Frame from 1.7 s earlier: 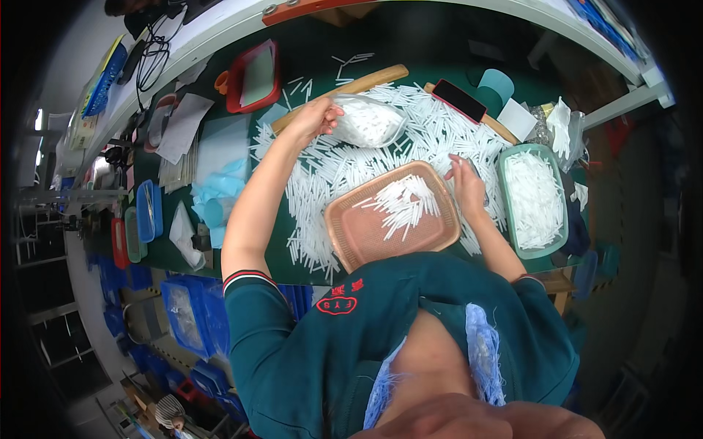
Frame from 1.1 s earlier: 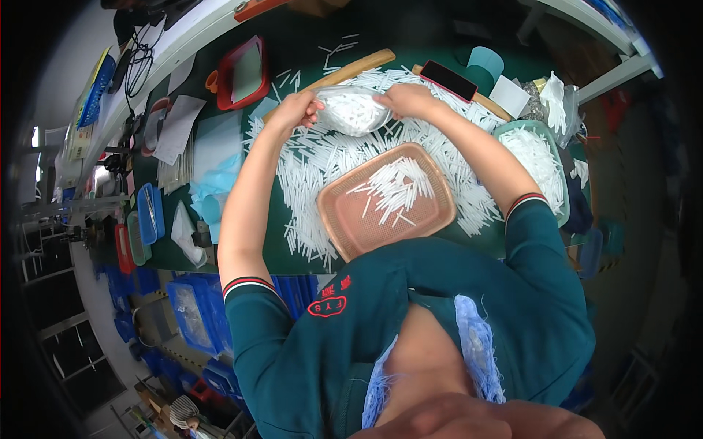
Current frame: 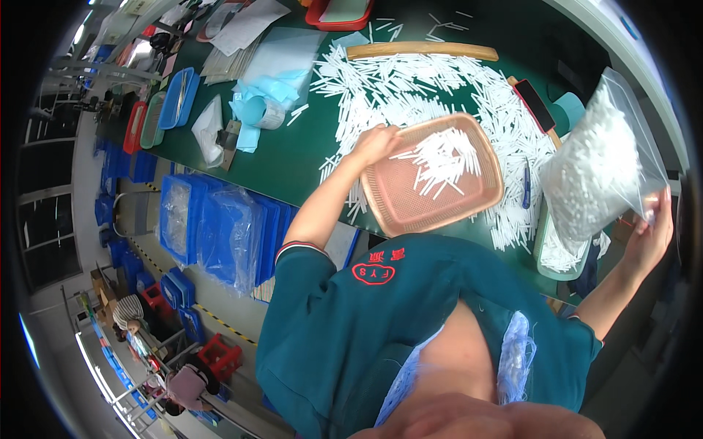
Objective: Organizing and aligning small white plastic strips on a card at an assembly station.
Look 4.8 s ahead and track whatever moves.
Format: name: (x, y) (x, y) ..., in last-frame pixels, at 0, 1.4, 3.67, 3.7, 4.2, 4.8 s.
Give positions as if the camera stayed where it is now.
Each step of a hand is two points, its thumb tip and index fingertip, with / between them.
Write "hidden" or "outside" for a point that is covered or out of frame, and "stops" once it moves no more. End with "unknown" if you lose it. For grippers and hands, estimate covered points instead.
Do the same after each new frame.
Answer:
clear plastic bag of white strips: (595, 165) (604, 213) (469, 405) (464, 402) (422, 357) (415, 352)
orange plastic basket: (432, 176) (325, 141) stops
left hand: (398, 142)/(395, 136) (316, 173)/(300, 158) (519, 238)/(535, 248) (521, 239)/(536, 250) (524, 214)/(541, 219) (526, 164)/(546, 155)
right hand: (666, 195)/(652, 191) (658, 256)/(642, 259) (470, 429)/(469, 421) (465, 425)/(463, 417) (418, 368)/(418, 358) (410, 351)/(411, 345)

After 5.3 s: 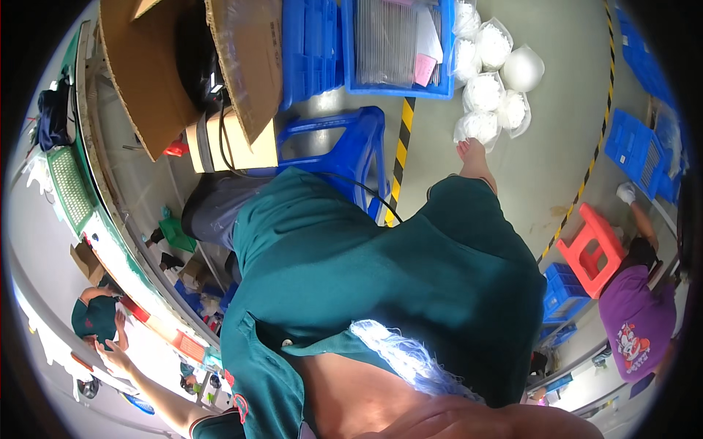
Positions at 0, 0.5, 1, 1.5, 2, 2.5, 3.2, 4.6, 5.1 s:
clear plastic bag of white strips: (477, 128) (477, 120) (446, 114) (459, 136) (486, 129) (485, 129) (482, 128) (450, 113) (454, 111)
left hand: (103, 339)/(95, 338) (100, 332)/(91, 331) (106, 330)/(98, 329) (101, 318)/(93, 317) (91, 318)/(83, 317) (104, 331)/(95, 332) (114, 344)/(106, 346) (118, 337)/(109, 340) (117, 336)/(109, 338)
right hand: (468, 136)/(466, 138) (469, 131)/(467, 130) (441, 106)/(438, 105) (474, 147)/(471, 146) (484, 142)/(480, 138) (488, 137)/(486, 146) (469, 125)/(473, 132) (463, 100)/(465, 99) (480, 119)/(478, 122)

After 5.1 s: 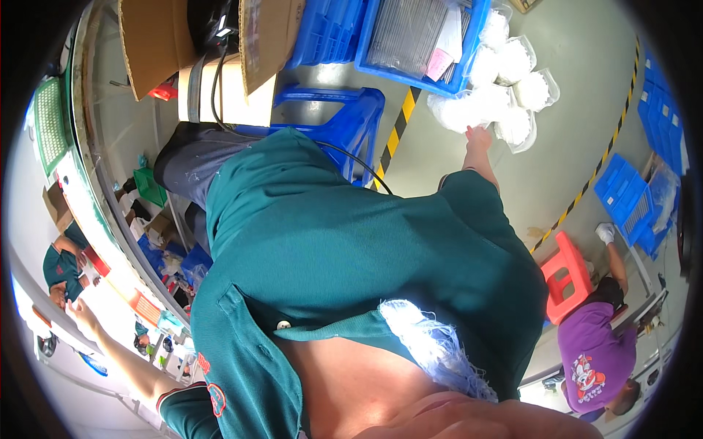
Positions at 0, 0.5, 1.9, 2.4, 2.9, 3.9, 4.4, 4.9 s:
left hand: (76, 295)/(68, 298) (89, 319)/(82, 320) outside (194, 193)/(187, 188) (239, 178)/(240, 170) (107, 264)/(114, 265) (102, 216)/(103, 226) (92, 237)/(97, 237)
right hand: (479, 125)/(476, 127) (444, 138)/(437, 152) (289, 6)/(276, 9) (73, 241)/(75, 232) (132, 271)/(130, 275) (120, 262)/(106, 264) (133, 253)/(121, 258) (117, 252)/(107, 260)

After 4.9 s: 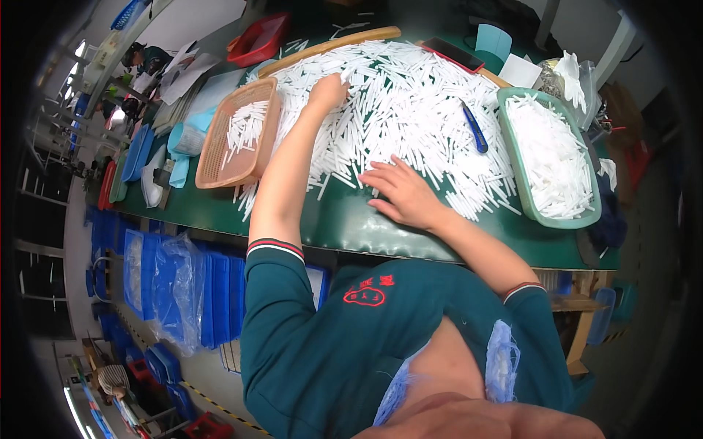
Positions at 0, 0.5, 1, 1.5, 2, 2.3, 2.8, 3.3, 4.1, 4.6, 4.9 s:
bunch of white plastic strips: (343, 83) (372, 123) (396, 171) (398, 179) (398, 181) (400, 182) (413, 197) (409, 190) (407, 192) (416, 199) (417, 196)
left hand: (346, 84)/(339, 89) (380, 112)/(391, 117) (406, 161)/(414, 163) (405, 172)/(419, 173) (405, 175)/(419, 173) (404, 176)/(420, 174) (419, 198)/(433, 189) (410, 197)/(432, 183) (414, 195)/(429, 185) (418, 206)/(436, 195) (418, 201)/(440, 190)
right hand: (374, 204)/(363, 178) (369, 138)/(385, 79) (388, 190)/(385, 140) (411, 182)/(405, 148) (410, 185)/(401, 154) (413, 185)/(404, 154) (405, 188)/(400, 176) (420, 175)/(411, 158) (403, 214)/(402, 166) (413, 190)/(412, 181) (445, 153)/(440, 150)

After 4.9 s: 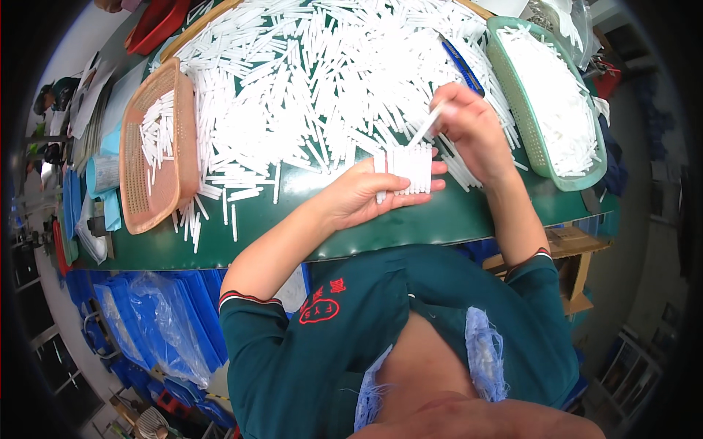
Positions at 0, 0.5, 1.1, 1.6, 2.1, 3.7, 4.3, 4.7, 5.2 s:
bunch of white plastic strips: (405, 170) (399, 164) (389, 160) (386, 161) (390, 163) (379, 141) (357, 130) stops
left hand: (412, 181)/(433, 155) (407, 166)/(423, 147) (398, 152)/(412, 141) (393, 153)/(409, 142) (400, 158)/(417, 143) (337, 103)/(394, 108) (361, 118)/(370, 97) (368, 122)/(371, 105) (368, 124)/(367, 109)
right hand: (442, 111)/(432, 106) (545, 73)/(504, 44) (420, 158)/(397, 115) (416, 163)/(393, 132) (419, 124)/(402, 121) (390, 171)/(378, 111) (373, 159)/(371, 161) stops

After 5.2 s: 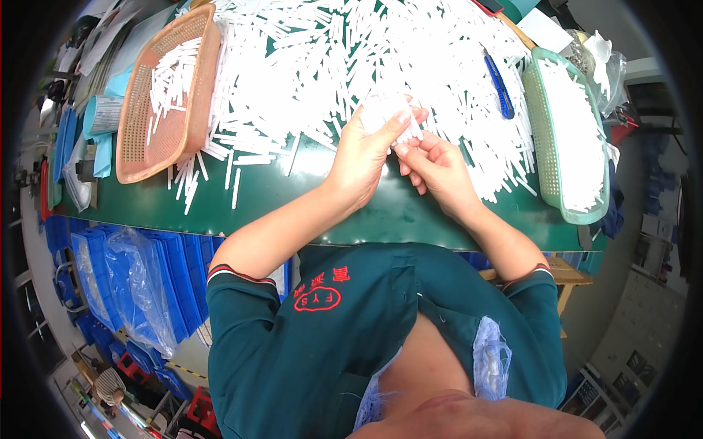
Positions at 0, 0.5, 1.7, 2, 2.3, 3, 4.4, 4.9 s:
bunch of white plastic strips: (391, 117) (379, 113) (403, 133) (399, 129) (210, 55) (417, 141) (375, 109) (381, 113)
left hand: (406, 115)/(403, 100) (392, 102)/(395, 88) (369, 81)/(435, 106) (371, 83)/(428, 103) (184, 49)/(213, 27) (397, 94)/(442, 110) (412, 110)/(411, 123) (416, 116)/(415, 128)
right hand: (400, 148)/(398, 155) (430, 153)/(428, 162) (450, 167)/(440, 100) (441, 161)/(444, 92) (450, 146)/(467, 79) (426, 174)/(440, 97) (427, 161)/(415, 144) (423, 160)/(414, 157)

